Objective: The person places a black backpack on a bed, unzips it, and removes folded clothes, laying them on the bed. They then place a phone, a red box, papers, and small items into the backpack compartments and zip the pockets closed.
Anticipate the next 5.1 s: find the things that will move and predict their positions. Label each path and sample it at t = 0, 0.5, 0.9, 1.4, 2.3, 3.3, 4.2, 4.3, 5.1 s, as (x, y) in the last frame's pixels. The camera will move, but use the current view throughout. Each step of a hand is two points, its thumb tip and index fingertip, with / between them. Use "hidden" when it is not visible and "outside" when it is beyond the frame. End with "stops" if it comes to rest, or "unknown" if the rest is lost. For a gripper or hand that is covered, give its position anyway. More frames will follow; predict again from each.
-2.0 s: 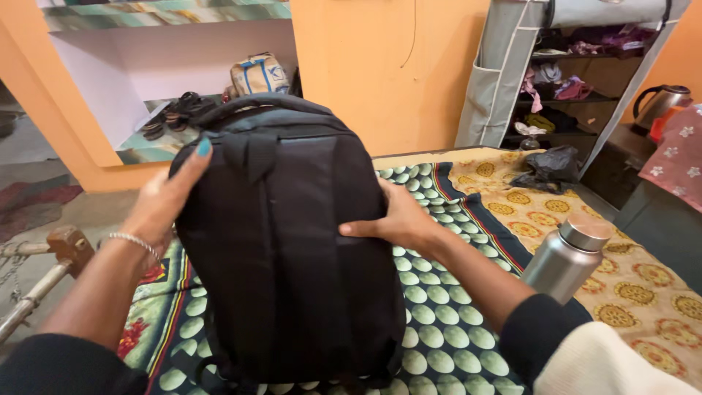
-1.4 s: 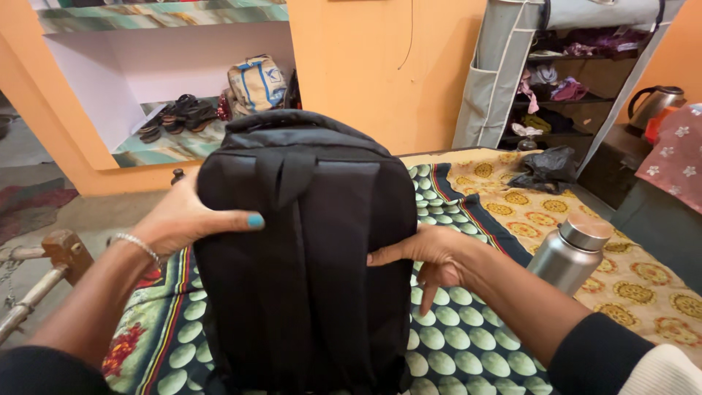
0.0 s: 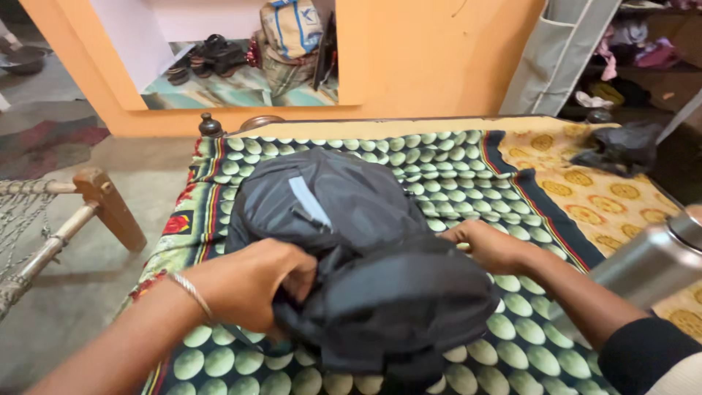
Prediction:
black backpack: (351, 258) (353, 309) (338, 292) (333, 275) (336, 274) (338, 279) (345, 309) (347, 310) (340, 298)
left hand: (277, 334)/(298, 296) (377, 265)/(368, 247) (401, 342)/(405, 285) (426, 287)/(446, 264) (399, 292)/(407, 277) (433, 249)/(423, 268) (422, 346)/(406, 352) (413, 302)/(399, 320) (304, 325)/(292, 302)
right hand: (457, 263)/(445, 259) (475, 293)/(463, 289) (455, 293)/(447, 279) (433, 300)/(436, 298) (430, 280)/(427, 269) (472, 353)/(472, 345) outside outside outside

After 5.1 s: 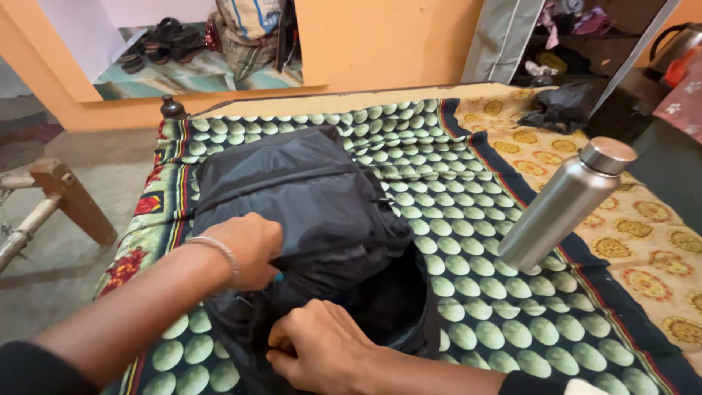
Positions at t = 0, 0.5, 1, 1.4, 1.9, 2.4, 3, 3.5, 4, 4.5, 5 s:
black backpack: (307, 252) (321, 259) (317, 260) (318, 260) (313, 252) (311, 249) (309, 247) (307, 245) (303, 244) (313, 252) (316, 259)
blue drawstring shorts: hidden (285, 268) (285, 268) (285, 268) (285, 268) (285, 268) (285, 230) (295, 244) (293, 238) (280, 259) (416, 137)
left hand: (275, 278)/(263, 260) (286, 156)/(276, 179) (245, 108)/(242, 127) (325, 235)/(351, 195) (270, 178)/(313, 134) (272, 172)/(316, 136) (278, 167)/(309, 138) (282, 175)/(316, 145) (284, 179)/(319, 147) (282, 181)/(317, 153) (276, 193)/(289, 178)
right hand: (274, 359)/(280, 355) (223, 326)/(223, 328) (264, 260)/(257, 244) (314, 242)/(299, 224) (336, 285)/(303, 243) (315, 245)/(302, 228) (361, 264)/(341, 233) (320, 263)/(294, 233) (306, 247)/(298, 230) (352, 229)/(329, 213) (466, 122)/(454, 102)

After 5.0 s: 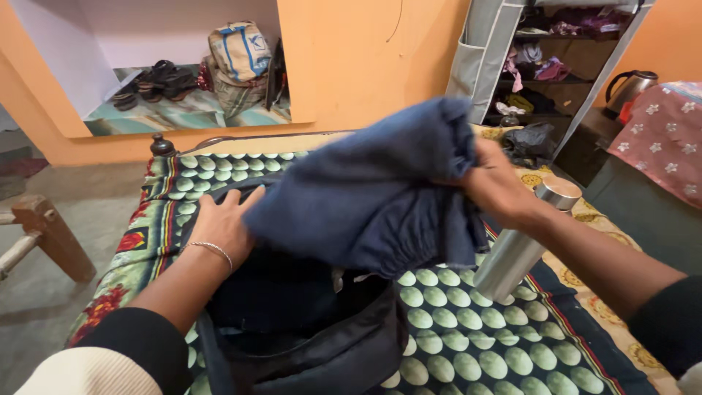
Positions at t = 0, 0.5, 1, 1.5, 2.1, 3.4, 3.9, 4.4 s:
black backpack: (296, 296) (286, 286) (292, 290) (293, 298) (299, 289) (291, 287) (298, 301) (298, 291)
blue drawstring shorts: (373, 192) (414, 184) (424, 247) (426, 266) stops
folded grey and black clothes: (280, 294) (280, 294) (280, 294) (280, 294) (277, 275) (275, 285) (300, 241) (389, 125)
left hand: (258, 232)/(270, 217) (251, 231)/(290, 193) (245, 226)/(287, 191) (242, 198)/(246, 193) (239, 195)/(244, 178) (239, 217)/(246, 206) (234, 224)/(236, 203) (246, 228)/(239, 211)
right hand: (430, 168)/(419, 150) (465, 181)/(458, 169) (450, 252)/(444, 244) (382, 226)/(380, 220) (315, 329)/(286, 291) (293, 277)/(279, 264) (376, 223)/(345, 182) (471, 123)/(482, 102)

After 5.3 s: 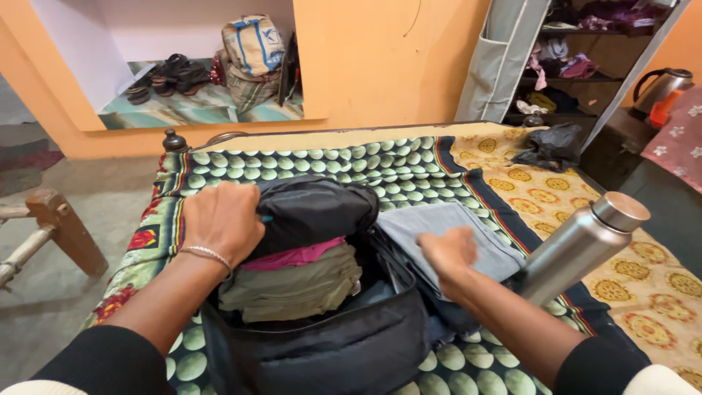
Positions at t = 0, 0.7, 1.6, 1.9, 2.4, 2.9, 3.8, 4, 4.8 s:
black backpack: (313, 291) (302, 290) (295, 273) (294, 272) (294, 270) (297, 285) (308, 279) stops
folded pink garment: (294, 256) (294, 256) (286, 261) (280, 265) (288, 263) (272, 269) (442, 264) (442, 262) (456, 267)
left hand: (247, 215)/(247, 211) (238, 191)/(239, 191) (237, 195)/(241, 195) (237, 201)/(241, 200) (238, 204)/(241, 202) (232, 209)/(238, 209) (242, 225)/(245, 222) (243, 226)/(245, 223) (243, 232)/(245, 226)
right hand: (420, 241)/(446, 244) (325, 282)/(313, 246) (310, 261)/(311, 259) (301, 270)/(306, 262) (303, 268)/(303, 267) (302, 259)/(303, 248) (476, 270)/(473, 270) (476, 256)/(483, 252) (477, 265)/(494, 251)

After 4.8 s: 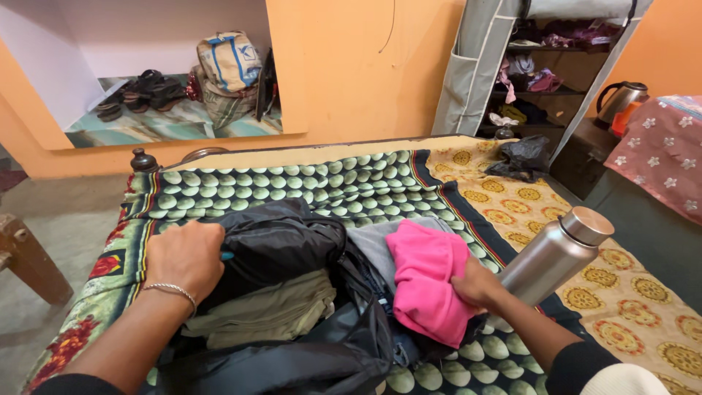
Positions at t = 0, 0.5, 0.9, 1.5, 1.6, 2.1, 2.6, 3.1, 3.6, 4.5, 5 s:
black backpack: (280, 302) (277, 314) (265, 309) (270, 317) (271, 316) (274, 317) (277, 322) (275, 317) (273, 306) (268, 303) (250, 301)
folded olive green garment: (267, 312) (267, 312) (255, 319) (259, 316) (253, 319) (252, 317) (287, 277) (337, 223) (447, 268) (450, 276) (450, 276)
left hand: (208, 256)/(209, 250) (206, 252)/(209, 248) (205, 259)/(210, 256) (208, 267)/(212, 261) (206, 268)/(211, 262) (205, 265)/(211, 262) (200, 269)/(209, 261) (211, 260)/(211, 254) (226, 250)/(248, 225) (246, 260)/(256, 252) (226, 231)/(236, 223)
right hand: (452, 275)/(467, 260) (320, 314)/(320, 303) (295, 330)/(277, 296) (290, 315)/(273, 308) (294, 318)/(267, 309) (298, 306)/(266, 299) (323, 258)/(296, 248) (385, 204)/(368, 184) (458, 266)/(449, 272) (309, 324)/(305, 315) (300, 300)/(301, 282)

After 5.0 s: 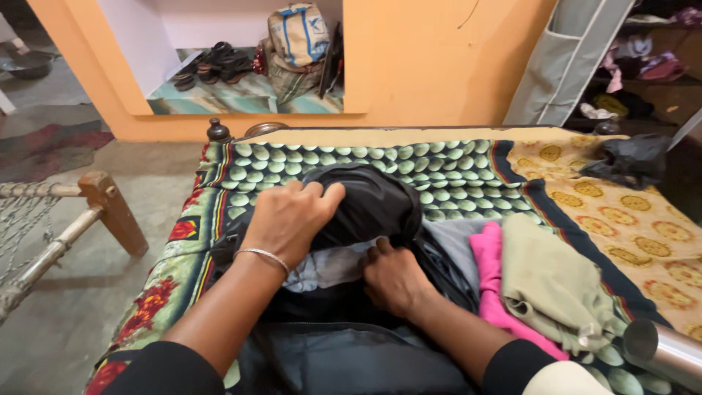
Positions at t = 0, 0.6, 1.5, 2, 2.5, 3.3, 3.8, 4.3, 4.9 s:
black backpack: (335, 285) (333, 290) (348, 314) (349, 332) (354, 310) (336, 292) (331, 317) (347, 365) outside
folded white patterned cloth: (327, 267) (326, 273) (336, 309) (440, 272) (530, 263) (555, 280) stops
left hand: (314, 206)/(326, 199) (312, 212)/(325, 204) (315, 247)/(334, 237) (344, 264)/(344, 252) (349, 267)/(335, 251) (275, 323)/(269, 275) (254, 389)/(227, 344) outside outside
right hand: (373, 288)/(374, 269) (370, 267)/(365, 254) (381, 308)/(386, 304) (500, 216)/(486, 203) (572, 282)/(570, 291) (426, 310)/(426, 287) (445, 350)/(427, 308) (447, 369)/(427, 332) outside

